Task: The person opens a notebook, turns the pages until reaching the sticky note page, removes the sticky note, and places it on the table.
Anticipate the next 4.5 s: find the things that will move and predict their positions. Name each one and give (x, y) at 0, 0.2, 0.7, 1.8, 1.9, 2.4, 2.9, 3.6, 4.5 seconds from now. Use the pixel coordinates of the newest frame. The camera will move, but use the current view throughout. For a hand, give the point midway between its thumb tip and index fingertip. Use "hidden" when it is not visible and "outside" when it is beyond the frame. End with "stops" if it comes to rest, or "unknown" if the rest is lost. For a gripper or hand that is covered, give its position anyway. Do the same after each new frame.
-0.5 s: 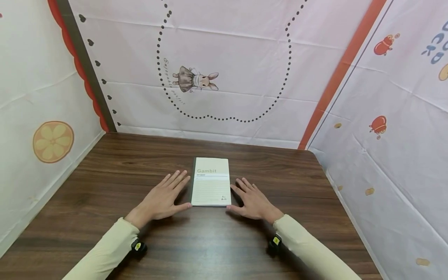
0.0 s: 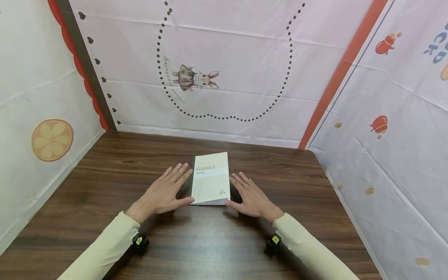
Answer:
pale green notebook with lined pages: (209, 180) (208, 178) (205, 176) (196, 177) (194, 177) (189, 176) stops
right hand: (225, 190) (221, 186) (207, 182) (195, 183) (196, 183) (203, 189) (213, 190) (220, 192) (218, 192)

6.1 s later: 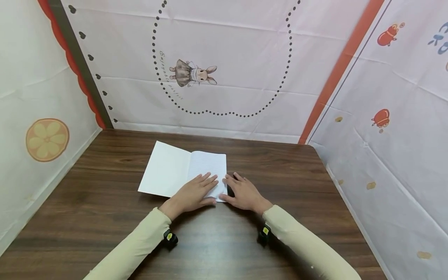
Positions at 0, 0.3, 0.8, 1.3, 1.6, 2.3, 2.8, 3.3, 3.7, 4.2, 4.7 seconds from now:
left hand: (214, 192) (213, 192) (208, 186) (196, 173) (180, 165) (165, 173) (159, 181) (153, 187) unknown

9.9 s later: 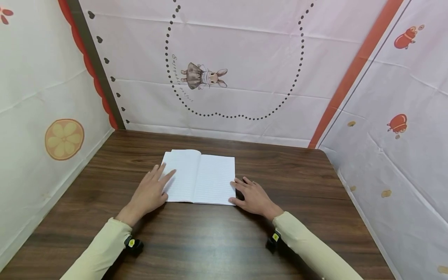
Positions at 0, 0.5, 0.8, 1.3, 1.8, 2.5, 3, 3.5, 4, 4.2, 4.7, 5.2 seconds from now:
left hand: (165, 182) (168, 189) (165, 192) stops

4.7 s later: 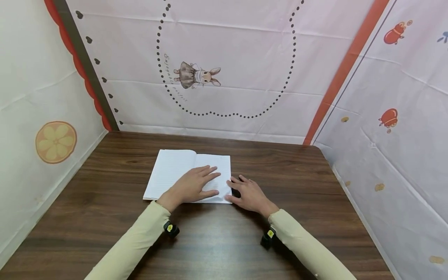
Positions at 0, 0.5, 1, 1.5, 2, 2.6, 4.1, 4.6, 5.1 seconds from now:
left hand: (216, 183) (220, 194) (215, 192) (204, 179) (188, 168) (160, 174) (157, 188) (157, 190) unknown

